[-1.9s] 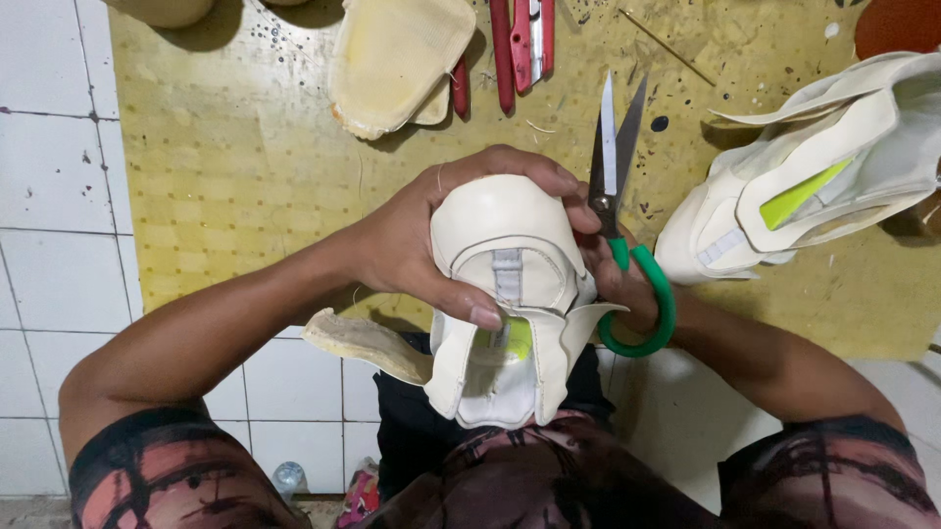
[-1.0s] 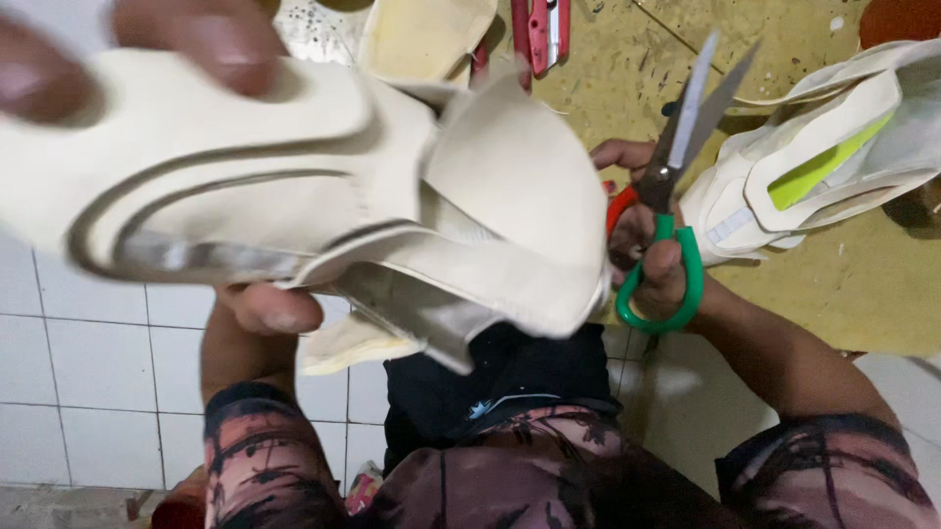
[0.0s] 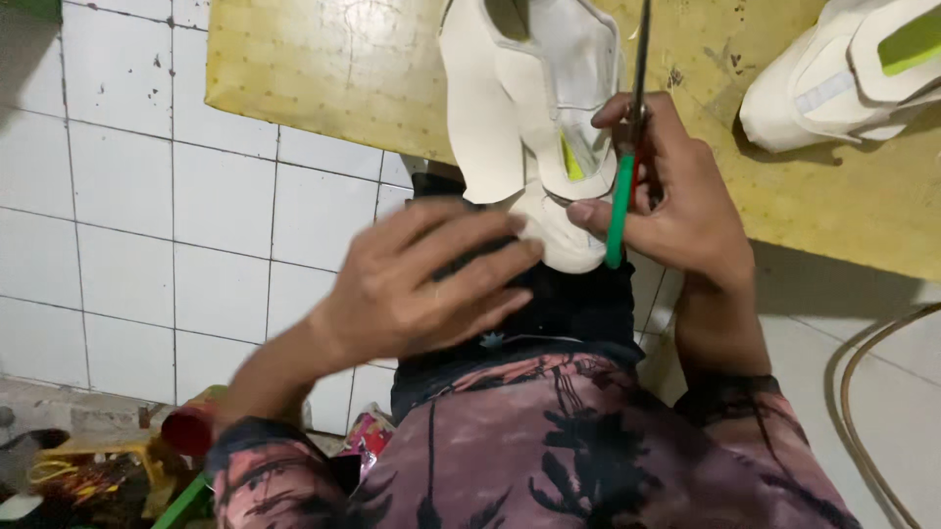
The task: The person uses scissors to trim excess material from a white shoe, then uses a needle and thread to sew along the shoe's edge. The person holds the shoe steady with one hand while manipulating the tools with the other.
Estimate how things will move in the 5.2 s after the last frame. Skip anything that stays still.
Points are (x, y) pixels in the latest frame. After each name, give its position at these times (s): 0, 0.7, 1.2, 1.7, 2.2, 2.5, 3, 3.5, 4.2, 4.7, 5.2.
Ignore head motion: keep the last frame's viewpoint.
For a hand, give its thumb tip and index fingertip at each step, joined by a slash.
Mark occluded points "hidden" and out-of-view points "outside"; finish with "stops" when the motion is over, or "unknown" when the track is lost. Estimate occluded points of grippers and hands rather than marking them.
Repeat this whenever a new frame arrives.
white shoe: (537, 125) (546, 144) (564, 195) (572, 198) (496, 131) (492, 133) (487, 144) (486, 146) (487, 151) (496, 152) (502, 159)
scissors with red and green handles: (632, 132) (762, 203) (776, 187) (766, 202) (716, 210) (715, 221) (622, 307) (623, 303) (667, 341) stops
left hand: (536, 292)/(534, 259) (555, 189)/(613, 157) (574, 269)/(628, 233) (560, 255)/(635, 180) (497, 200)/(572, 162) (514, 188)/(574, 165) (523, 196)/(564, 159) (529, 203)/(562, 165) (545, 201)/(559, 168) (549, 194)/(560, 160) (553, 186)/(558, 156)
right hand: (569, 218)/(602, 139) (646, 231)/(717, 210) (677, 228)/(749, 195) (671, 227)/(742, 192) (635, 204)/(697, 193) (675, 270)/(680, 214) (648, 309)/(611, 361) (643, 297)/(636, 373) (650, 355)/(662, 399) (645, 372)/(635, 365) (650, 375)/(644, 363)

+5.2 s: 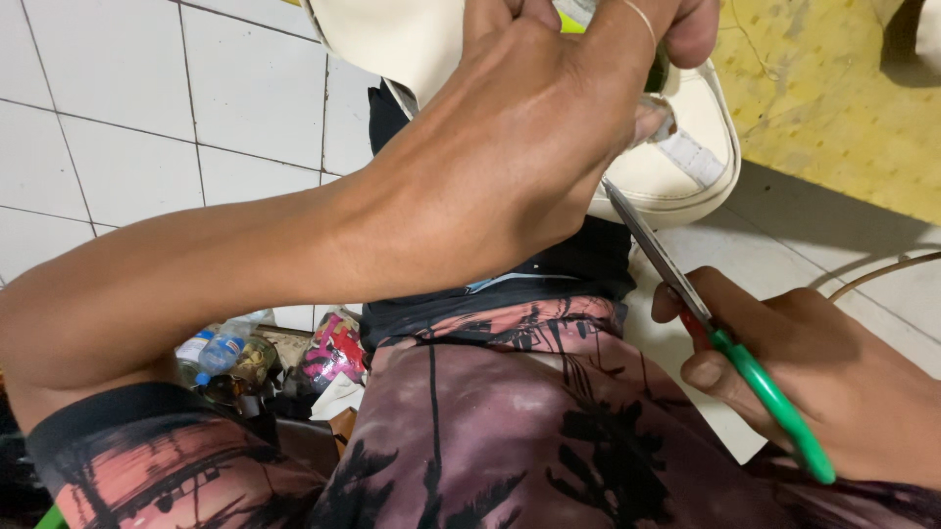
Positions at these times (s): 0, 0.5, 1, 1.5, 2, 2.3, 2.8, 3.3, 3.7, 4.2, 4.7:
white shoe: (551, 66) (557, 65) (563, 59) (564, 59) (566, 59) (578, 54) (597, 40) (606, 24) (596, 7) (591, 3) (607, 29)
scissors with red and green handles: (706, 323) (710, 314) (715, 306) (721, 305) (710, 300) (713, 294) (711, 295) (826, 255) (779, 231) (754, 154) (927, 221)
left hand: (626, 120)/(675, 80) (639, 113)/(684, 58) (644, 105)/(685, 39) (649, 105)/(678, 55) (646, 98)/(668, 57) (662, 78)/(655, 57) (683, 74)/(694, 1) (700, 72)/(732, 21) (711, 43)/(710, 25) (685, 42)/(719, 10) (688, 83)/(710, 26)
right hand: (682, 363)/(669, 339) (688, 357)/(680, 327) (693, 351)/(685, 324) (733, 345)/(678, 336) (690, 347)/(673, 317) (681, 334)/(680, 302) (676, 333)/(663, 285) (693, 170)/(825, 227) (706, 121)/(807, 144) (719, 108)/(885, 60) (784, 194)/outside

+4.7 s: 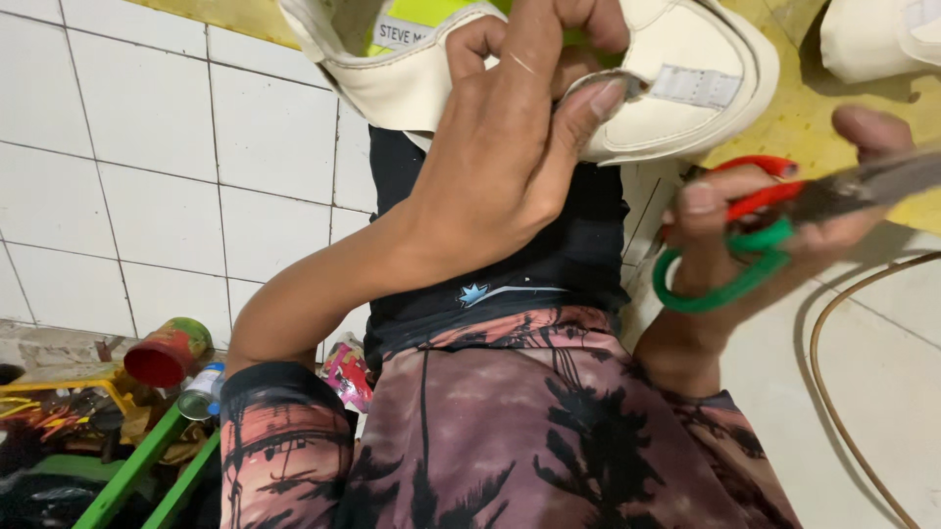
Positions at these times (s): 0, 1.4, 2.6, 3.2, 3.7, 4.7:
white shoe: (537, 59) (537, 77) (513, 85) (481, 118) (467, 129) (594, 185)
scissors with red and green handles: (816, 198) (779, 168) (738, 173) (681, 296) (696, 310) (823, 251)
left hand: (606, 97)/(613, 53) (588, 188)/(595, 83) (559, 189)/(596, 112) (565, 192)/(617, 61) (496, 181)/(607, 101) (651, 294)/(680, 253)
right hand: (698, 183)/(835, 121) (667, 180)/(772, 68) (653, 199)/(719, 93) (686, 361)/(641, 295) (732, 355)/(683, 354) (680, 331)/(805, 160)

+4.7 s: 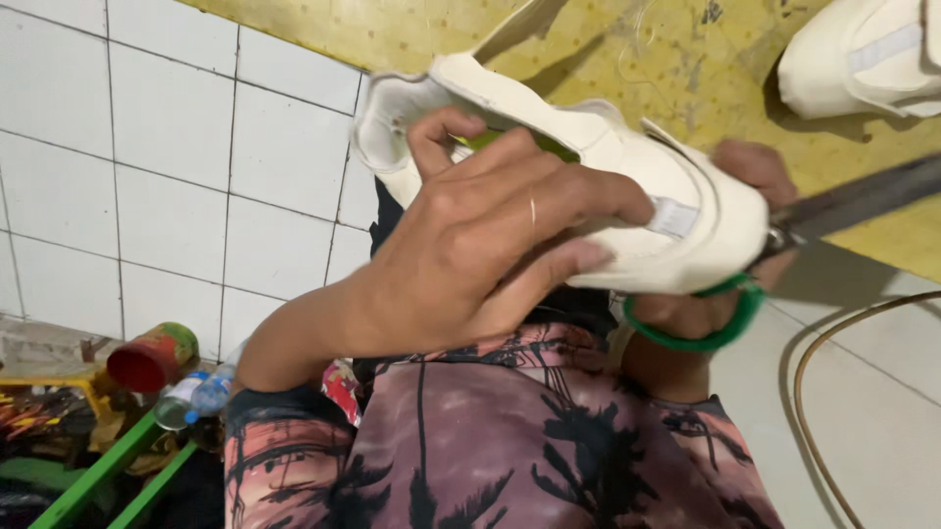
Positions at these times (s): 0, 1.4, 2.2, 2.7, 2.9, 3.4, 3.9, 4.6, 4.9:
white shoe: (573, 169) (454, 142) (446, 156) (433, 159) (436, 158) (439, 160) (431, 159) (435, 157) (441, 157)
scissors with red and green handles: (772, 240) (682, 312) (674, 358) (605, 364) (594, 371) (582, 365) (589, 355) (606, 355) (639, 363)
left hand: (616, 255)/(640, 217) (516, 278)/(523, 235) (472, 268)/(501, 269) (461, 281)/(478, 290) (461, 292)/(473, 289) (461, 286)/(459, 289) (463, 278)/(437, 282) (465, 276)/(440, 283) (456, 282)/(451, 282)
right hand: (649, 315)/(756, 161) (666, 382)/(647, 302) (712, 376)/(675, 354) (631, 367)/(621, 424) (616, 373)/(605, 440) (601, 380)/(593, 427) (607, 372)/(610, 416) (596, 386)/(631, 414) (651, 404)/(658, 405)

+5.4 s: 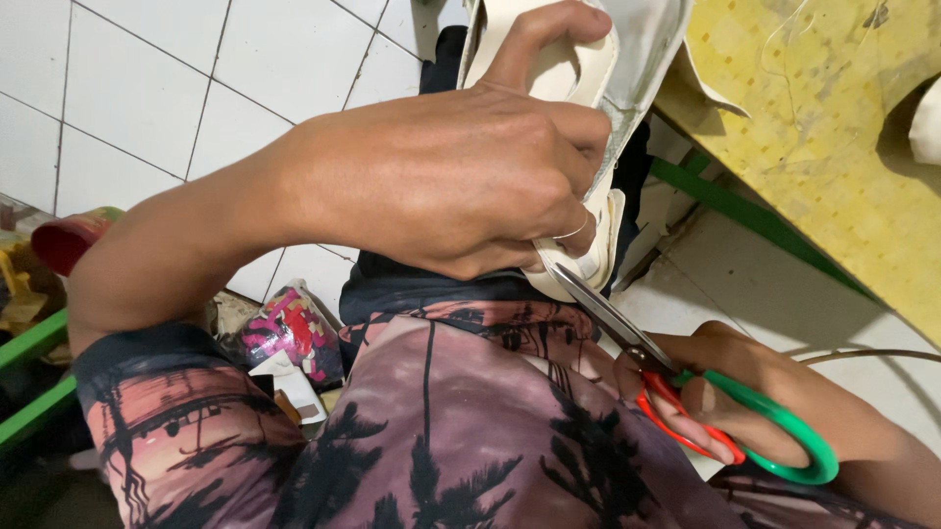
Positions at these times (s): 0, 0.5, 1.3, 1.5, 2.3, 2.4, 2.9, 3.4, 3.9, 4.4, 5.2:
scissors with red and green handles: (654, 361) (653, 358) (654, 357) (658, 364) (648, 358) (648, 357) (647, 352) (646, 347) (641, 338) (660, 351) (649, 352)
left hand: (555, 244)/(539, 250) (564, 239)/(513, 238) (566, 246)/(515, 246) (552, 244)/(518, 241) (556, 239)/(522, 242) (561, 235)/(516, 235) (562, 234)/(506, 235) (552, 251)/(538, 245) (545, 246)/(538, 248) (550, 247)/(542, 252) (561, 236)/(519, 239)
right hand: (674, 405)/(669, 418) (669, 391)/(637, 389) (652, 392)/(622, 382) (663, 401)/(631, 382) (653, 392)/(623, 400) (654, 395)/(617, 390) (662, 397)/(625, 355) (645, 378)/(638, 411) (638, 376)/(637, 401) (718, 373)/(639, 407) (642, 389)/(659, 403)

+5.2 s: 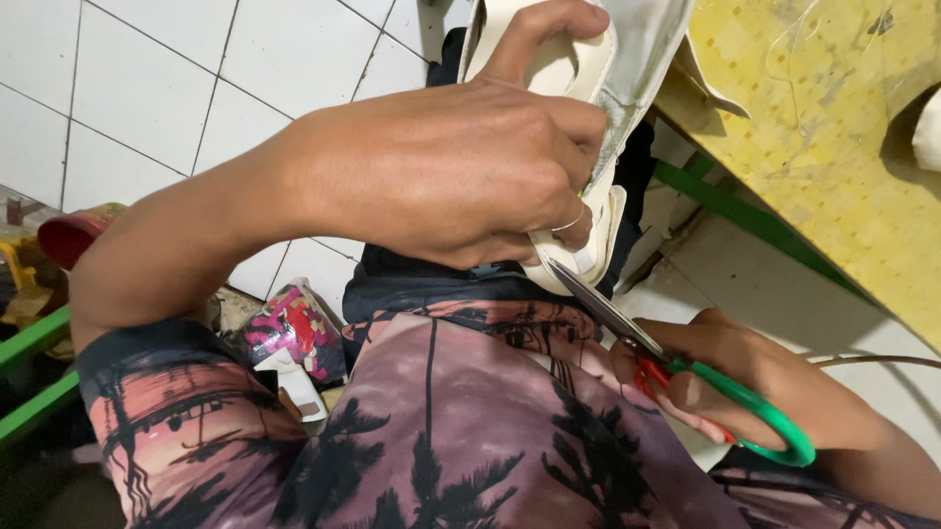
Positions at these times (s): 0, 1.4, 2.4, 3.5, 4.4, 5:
white shoe: (570, 96) (558, 80) (654, 111) (585, 158) (579, 164) (582, 170)
scissors with red and green handles: (653, 353) (716, 242) (909, 140) (842, 46) (857, 52) (857, 52)
left hand: (568, 236)/(526, 239) (614, 231)/(562, 173) (588, 183)/(608, 180) (622, 179)/(641, 132) (600, 191)/(616, 150) (604, 195)/(616, 148)
right hand: (645, 390)/(662, 404) (631, 226)/(682, 210) (787, 144)/(823, 119) (783, 125)/(868, 49) (761, 225)/(742, 181) (710, 197)/(697, 171)

